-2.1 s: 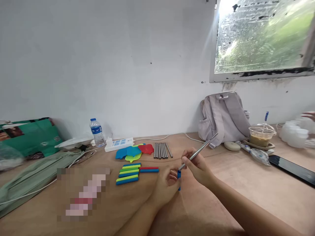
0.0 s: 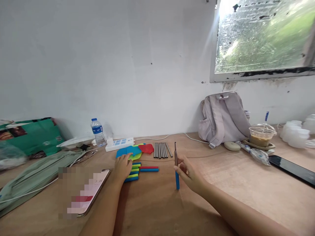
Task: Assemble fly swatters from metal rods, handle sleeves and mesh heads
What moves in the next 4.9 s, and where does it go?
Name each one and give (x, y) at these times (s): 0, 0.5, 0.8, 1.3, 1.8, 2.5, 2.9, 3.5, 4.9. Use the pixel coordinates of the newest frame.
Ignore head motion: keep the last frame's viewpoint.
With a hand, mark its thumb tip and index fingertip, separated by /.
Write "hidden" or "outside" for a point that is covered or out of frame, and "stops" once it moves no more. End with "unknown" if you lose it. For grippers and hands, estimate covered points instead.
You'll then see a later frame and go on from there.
metal rod: (176, 156) (176, 154) (178, 154) (176, 155) (179, 153) (176, 168) (177, 174) (174, 179) (178, 172)
blue handle sleeve: (177, 180) (178, 179) (178, 180) (177, 181) (188, 170) (200, 157) (199, 154) (198, 159) (208, 170)
blue mesh swatter head: (131, 150) (132, 150) (131, 150) (125, 155) (146, 166) (147, 196) (148, 206) (147, 206) (153, 173)
left hand: (130, 159)/(132, 154) (135, 162)/(137, 154) (133, 160)/(134, 154) (119, 154)/(116, 156) (141, 154)/(138, 150) (162, 180)/(162, 176) (165, 191)/(164, 184) (165, 189)/(154, 178) (160, 172)/(159, 170)
right hand: (175, 168)/(175, 165) (175, 167)/(175, 164) (177, 166)/(176, 163) (176, 169)/(175, 167) (183, 163)/(178, 161) (185, 168)/(179, 166) (183, 173)/(180, 171) (179, 178)/(176, 177) (182, 173)/(185, 178)

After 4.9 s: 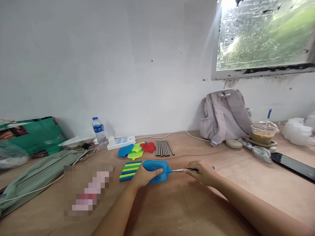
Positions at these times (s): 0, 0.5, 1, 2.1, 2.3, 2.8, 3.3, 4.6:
metal rod: (181, 170) (180, 169) (199, 148) (210, 154) stops
blue handle sleeve: (212, 167) (194, 171) (210, 153) (227, 173) (226, 170) stops
blue mesh swatter head: (157, 171) (155, 169) (183, 135) (199, 145) stops
blue handle sleeve: hidden hidden hidden (154, 168) (155, 168) (158, 171) (161, 171) (173, 173)
left hand: (163, 170)/(161, 168) (158, 162)/(154, 159) (132, 152)/(132, 153) (146, 167)/(150, 168) (150, 170)/(156, 167) (160, 174)/(162, 171) (164, 172)/(164, 173) (176, 174)/(177, 173)
right hand: (185, 170)/(187, 176) (188, 173)/(183, 171) (206, 154)/(206, 155) (213, 156)/(211, 153) (189, 163)/(186, 161) (175, 153)/(175, 154) (177, 149)/(177, 150) (173, 163)/(172, 166)

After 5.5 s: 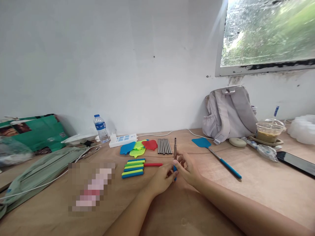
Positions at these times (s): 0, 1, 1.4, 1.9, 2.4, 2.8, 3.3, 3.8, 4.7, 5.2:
metal rod: (175, 150) (180, 149) (178, 153) (178, 152) (176, 150) (174, 152) (168, 165) (168, 172) (168, 169) (169, 169)
blue handle sleeve: (175, 172) (176, 172) (175, 174) (175, 173) (175, 172) (174, 174) (184, 188) (195, 206) stops
blue mesh swatter head: (127, 148) (128, 147) (127, 147) (127, 147) (130, 145) (147, 143) (154, 145) (150, 142) stops
left hand: (178, 172)/(180, 172) (129, 156)/(131, 154) (130, 155)/(131, 155) (130, 153)/(130, 151) (132, 150)/(132, 140) (148, 152)/(149, 143) (151, 149)/(143, 150) (158, 153)/(148, 150) (159, 154)/(150, 151) (160, 154)/(151, 153)
right hand: (175, 162)/(174, 157) (176, 157)/(180, 161) (174, 163)/(177, 166) (174, 161)/(178, 166) (173, 160)/(177, 165) (172, 161)/(176, 167) (171, 172)/(173, 174) (172, 181)/(170, 180) (171, 178)/(169, 176) (172, 178)/(170, 174)

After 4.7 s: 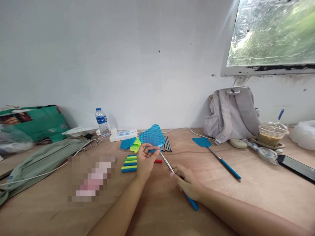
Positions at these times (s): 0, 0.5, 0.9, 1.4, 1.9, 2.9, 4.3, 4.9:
metal rod: (168, 165) (169, 165) (171, 165) (172, 162) (179, 159) (187, 167) (190, 170) (183, 170)
blue handle sleeve: (192, 203) (192, 204) (192, 203) (191, 199) (186, 193) (189, 195) (188, 194) (186, 190)
blue mesh swatter head: (153, 136) (153, 137) (154, 136) (157, 132) (171, 124) (188, 127) (192, 132) (179, 136)
left hand: (160, 150)/(151, 147) (160, 150)/(151, 149) (164, 151)/(154, 150) (161, 151)/(154, 148) (153, 128)/(146, 119) (198, 130)/(192, 133) (203, 141)/(194, 143) (188, 146)/(184, 151)
right hand: (171, 174)/(168, 172) (171, 174)/(169, 171) (173, 175)/(172, 184) (174, 172)/(170, 167) (178, 169)/(175, 167) (183, 176)/(181, 179) (188, 179)/(186, 185) (178, 186)/(185, 188)

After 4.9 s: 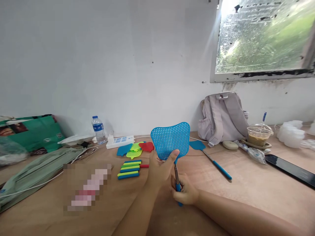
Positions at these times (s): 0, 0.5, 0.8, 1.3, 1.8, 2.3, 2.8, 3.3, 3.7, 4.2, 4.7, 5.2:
metal rod: (176, 174) (180, 177) (182, 179) (177, 161) (174, 160) (174, 165) (186, 152) (209, 155) stops
blue handle sleeve: (179, 193) (180, 196) (182, 197) (179, 187) (178, 184) (187, 173) (200, 160) (224, 170) stops
blue mesh swatter head: (171, 141) (180, 142) (185, 144) (175, 132) (170, 133) (156, 149) (166, 140) (198, 143) stops
metal rod: (166, 150) (166, 150) (166, 150) (166, 150) (166, 150) (166, 150) (166, 150) (166, 150) (166, 150) (166, 150) (166, 148) (175, 150)
red handle sleeve: (144, 166) (144, 166) (144, 166) (144, 166) (144, 166) (144, 166) (152, 165) (154, 162) (152, 163) (151, 166) (150, 170) (156, 165)
left hand: (178, 151)/(175, 155) (184, 155)/(184, 164) (187, 156)/(188, 169) (178, 159)/(180, 168) (177, 162)/(181, 168) (158, 169)/(163, 171) (146, 167)/(152, 164) (148, 169)/(152, 165) (147, 167)/(152, 165) (145, 168)/(149, 162) (145, 169)/(150, 169) (160, 172)/(160, 168)
right hand: (172, 190)/(179, 192) (172, 196)/(179, 201) (175, 199)/(177, 200) (173, 180)/(171, 176) (172, 179)/(175, 180) (184, 174)/(182, 172) (194, 159)/(193, 157) (216, 157)/(216, 159) (183, 175)/(179, 171) (168, 157)/(166, 155) (168, 156)/(167, 155) (179, 156)/(178, 156)

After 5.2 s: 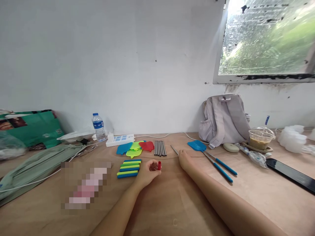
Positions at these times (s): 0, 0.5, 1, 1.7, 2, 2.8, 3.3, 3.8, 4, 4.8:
metal rod: (175, 150) (197, 155) (196, 156) (183, 152) (182, 152) (197, 153) (186, 155) (180, 152) (187, 151) (183, 152)
red handle sleeve: (159, 167) (171, 169) (176, 176) (178, 174) (176, 175) (184, 174) (176, 174) (179, 173) (182, 172) (184, 175)
left hand: (161, 172)/(160, 168) (172, 180)/(171, 172) (173, 184)/(175, 177) (181, 186)/(181, 175) (171, 175)/(171, 169) (155, 155)/(150, 149) (155, 156)/(150, 147) (154, 155)/(151, 147) (152, 151)/(149, 146) (144, 150)/(144, 147)
right hand: (179, 156)/(178, 156) (188, 158)/(188, 158) (187, 164)/(185, 164) (182, 164)/(176, 166) (179, 164)/(175, 158) (193, 158)/(189, 165) (183, 162)/(181, 169) (180, 158)/(179, 167) (185, 156)/(183, 164) (185, 157)/(181, 161)

